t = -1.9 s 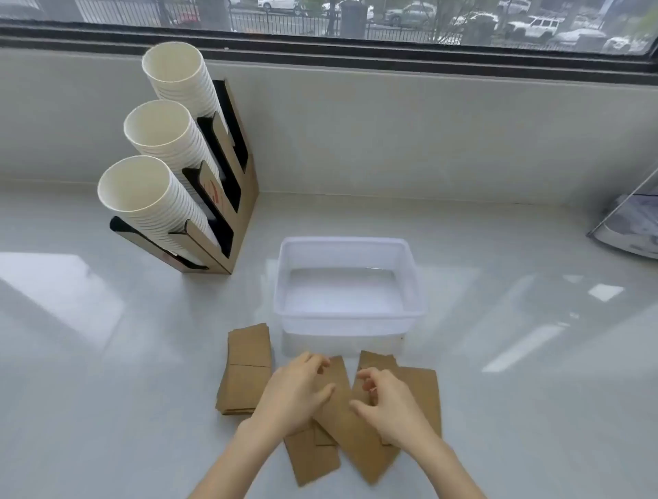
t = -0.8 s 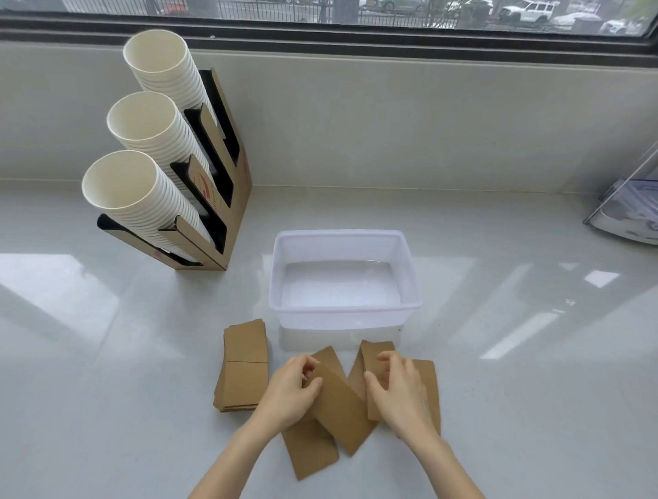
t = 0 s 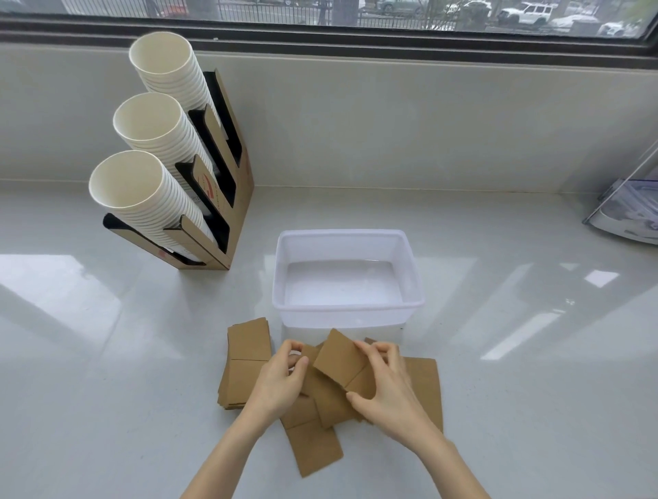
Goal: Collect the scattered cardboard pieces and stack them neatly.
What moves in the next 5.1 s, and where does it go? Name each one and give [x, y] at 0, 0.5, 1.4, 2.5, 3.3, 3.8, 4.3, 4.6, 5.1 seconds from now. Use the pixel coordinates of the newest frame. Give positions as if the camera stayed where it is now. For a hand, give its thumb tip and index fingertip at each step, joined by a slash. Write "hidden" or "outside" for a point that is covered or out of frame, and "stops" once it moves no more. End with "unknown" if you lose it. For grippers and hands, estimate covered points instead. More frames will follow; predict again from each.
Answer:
brown cardboard sleeve: [323, 385] [321, 374] [305, 370] [321, 378] [314, 374] [311, 367] [293, 360] [273, 352] [263, 347]
brown cardboard sleeve: [351, 366] [333, 372] [307, 366] hidden hidden hidden hidden hidden hidden
brown cardboard sleeve: [371, 360] [371, 360] [364, 377] [322, 375] [316, 369] hidden hidden hidden hidden
brown cardboard sleeve: [425, 393] [425, 393] [425, 393] [425, 393] [397, 387] [325, 366] [295, 357] hidden hidden
brown cardboard sleeve: [335, 406] [335, 406] [335, 406] [335, 406] [335, 406] [335, 406] [335, 406] [323, 388] [339, 365]
left hand: [305, 351]/[310, 347] [307, 356]/[308, 349] [278, 349]/[278, 339] [304, 354]/[303, 341] [292, 347]/[290, 334] [297, 344]/[304, 340] [271, 340]/[266, 326] [247, 338]/[239, 324] [238, 334]/[230, 320]
right hand: [345, 387]/[351, 334] [329, 382]/[335, 335] [376, 365]/[388, 363] [335, 346]/[331, 334] [379, 379]/[409, 348] [317, 383]/[314, 332] [340, 348]/[346, 327] [314, 397]/[348, 372] [364, 355]/[359, 346]

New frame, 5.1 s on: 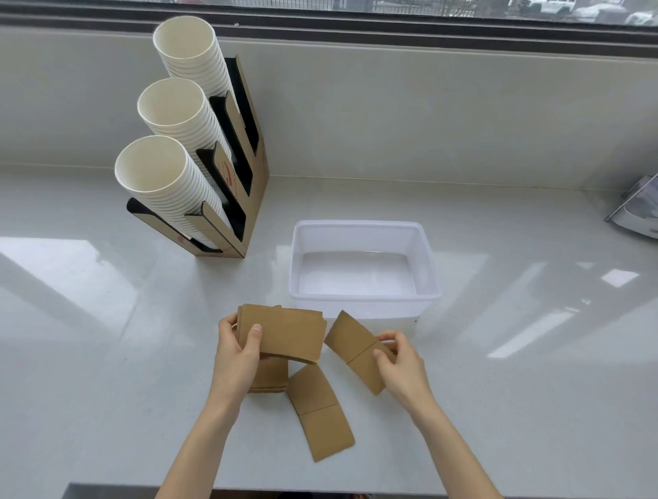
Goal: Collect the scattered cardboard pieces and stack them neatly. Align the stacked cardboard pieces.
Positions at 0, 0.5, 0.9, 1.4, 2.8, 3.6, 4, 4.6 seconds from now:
brown cardboard sleeve: [281, 333] [292, 341] [312, 348] [281, 336] [304, 336] [349, 343] [359, 359] [359, 355]
brown cardboard sleeve: [359, 352] [335, 341] [316, 345] [282, 334] hidden hidden hidden hidden
brown cardboard sleeve: [320, 412] [320, 412] [320, 412] [316, 411] [317, 333] hidden hidden hidden
left hand: [256, 319]/[248, 306] [276, 324]/[276, 311] [292, 329]/[283, 315] [256, 326]/[246, 312] [284, 317]/[284, 310] [327, 339]/[323, 324] [336, 369]/[326, 333] [331, 365]/[333, 346]
right hand: [378, 345]/[374, 336] [353, 327]/[344, 319] [330, 328]/[327, 314] [303, 400]/[329, 369] [323, 354]/[317, 302] [376, 345]/[380, 311] [387, 370]/[380, 340] [388, 368]/[380, 341]

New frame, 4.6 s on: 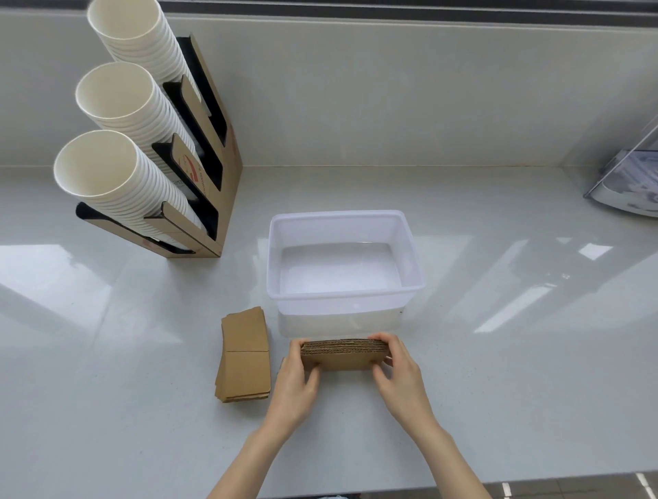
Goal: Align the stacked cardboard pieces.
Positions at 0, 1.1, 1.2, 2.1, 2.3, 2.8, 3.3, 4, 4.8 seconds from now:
stack of brown cardboard sleeves: [245, 355] [245, 355] [245, 355] [235, 350] [237, 350] [232, 355] [209, 332] [260, 312] [312, 347]
brown cardboard sleeve: [344, 354] [249, 343] [245, 346] hidden hidden hidden hidden hidden hidden
left hand: [316, 365]/[317, 346] [235, 313]/[235, 296] [236, 313]/[235, 292] [239, 320]/[229, 322] [241, 322]/[228, 316] [234, 328]/[232, 328] [196, 311]/[205, 314] [245, 330]/[233, 298] [292, 381]/[272, 321]
right hand: [375, 364]/[365, 339] [260, 342]/[269, 342] [257, 345]/[267, 345] [250, 354]/[249, 347] [253, 355]/[250, 345] [247, 360]/[242, 342] [227, 347]/[255, 329] [283, 338]/[288, 308] [330, 372]/[345, 310]

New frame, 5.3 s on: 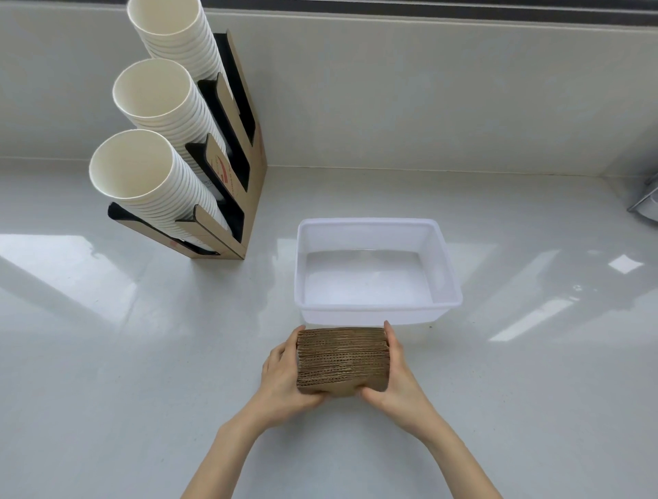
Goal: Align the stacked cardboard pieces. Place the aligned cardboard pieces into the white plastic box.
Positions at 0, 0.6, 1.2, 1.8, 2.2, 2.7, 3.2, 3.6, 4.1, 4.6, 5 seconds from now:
stack of brown cardboard sleeves: [342, 361] [343, 358] [343, 360] [359, 348] [354, 333] [328, 304] [344, 293] [348, 270] [342, 256] [327, 273] [325, 276]
left hand: [333, 393]/[310, 320] [326, 385]/[311, 326] [327, 388]/[317, 329] [338, 362]/[331, 327] [348, 351]/[316, 301] [318, 308]/[300, 276] [327, 279]/[318, 259] [334, 244]/[328, 234] [291, 238]/[287, 231] [299, 251]/[299, 246] [298, 252]/[298, 246]
right hand: [355, 387]/[386, 318] [360, 384]/[374, 324] [363, 390]/[369, 334] [378, 365]/[377, 334] [365, 344]/[369, 331] [383, 293]/[382, 276] [341, 277]/[334, 260] [350, 254]/[340, 248] [342, 239]/[340, 249] [322, 258]/[336, 264] [323, 257]/[338, 263]

